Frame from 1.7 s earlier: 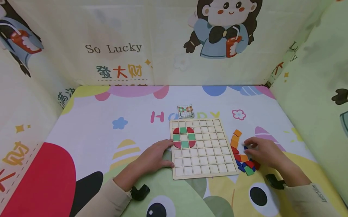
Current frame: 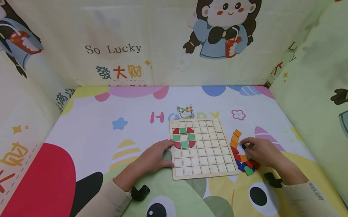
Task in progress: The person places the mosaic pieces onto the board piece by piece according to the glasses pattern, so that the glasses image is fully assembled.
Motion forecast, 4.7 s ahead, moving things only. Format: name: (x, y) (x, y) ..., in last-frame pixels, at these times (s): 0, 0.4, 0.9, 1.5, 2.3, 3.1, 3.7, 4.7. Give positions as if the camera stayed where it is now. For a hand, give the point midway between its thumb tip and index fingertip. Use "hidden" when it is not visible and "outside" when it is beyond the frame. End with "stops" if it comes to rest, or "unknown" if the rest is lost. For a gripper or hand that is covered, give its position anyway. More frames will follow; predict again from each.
blue semicircle mosaic piece: (244, 146) (243, 144) (224, 142) (197, 148) (182, 153) stops
right hand: (245, 149) (243, 147) (225, 144) (197, 150) (180, 156) stops

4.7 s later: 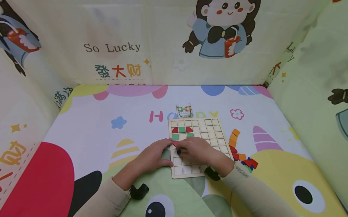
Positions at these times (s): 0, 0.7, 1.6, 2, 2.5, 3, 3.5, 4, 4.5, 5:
blue semicircle mosaic piece: (240, 168) (240, 168) (240, 168) (240, 168) (240, 168) (237, 164) (234, 155) (233, 151) (233, 152) (234, 154)
green square mosaic piece: hidden hidden hidden (247, 168) (246, 167) (243, 162) (239, 154) (239, 151) (242, 153) (242, 153)
pile of colorful mosaic pieces: (240, 156) (240, 156) (241, 155) (243, 156) (242, 156) (240, 152) (237, 144) stops
right hand: (178, 155) (199, 150) (237, 161) (242, 164) (242, 164) (239, 159) (236, 151) (234, 151) (234, 156) (235, 157)

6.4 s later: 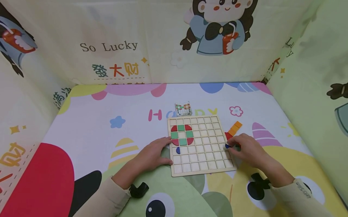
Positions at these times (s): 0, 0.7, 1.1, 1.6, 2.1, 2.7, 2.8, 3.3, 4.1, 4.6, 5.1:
blue semicircle mosaic piece: (227, 146) (196, 148) (185, 153) (181, 158) stops
right hand: (229, 149) (196, 152) (185, 157) (181, 161) (178, 160) (176, 161) (176, 161) (177, 161) (192, 152) (219, 148) (232, 147)

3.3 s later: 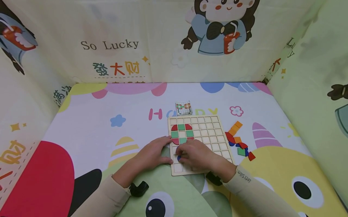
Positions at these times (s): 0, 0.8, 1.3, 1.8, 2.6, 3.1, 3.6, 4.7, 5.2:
blue semicircle mosaic piece: (232, 143) (232, 143) (231, 144) (231, 144) (232, 144) (231, 144) (231, 143) (207, 148) (192, 155)
right hand: (177, 161) (193, 151) (220, 147) (233, 147) (232, 148) (232, 147) (232, 146) (208, 151) (192, 159)

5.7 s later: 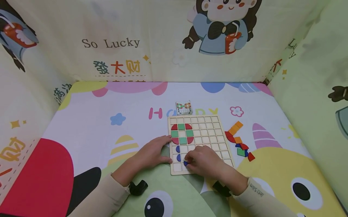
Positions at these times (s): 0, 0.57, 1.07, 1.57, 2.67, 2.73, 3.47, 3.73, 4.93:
right hand: (187, 166) (185, 166) (184, 167) (185, 167) (214, 149) (217, 149) (241, 153) (242, 154) (238, 154)

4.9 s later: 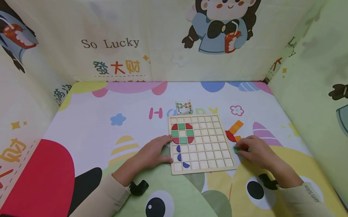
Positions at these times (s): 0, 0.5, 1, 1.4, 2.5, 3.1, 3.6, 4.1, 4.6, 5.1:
green square mosaic piece: (237, 149) (234, 148) (233, 146) (233, 144) (206, 130) (198, 132) stops
right hand: (239, 153) (235, 150) (235, 149) (234, 147) (207, 131) (197, 133) (196, 133) (195, 132) (207, 125) (227, 127)

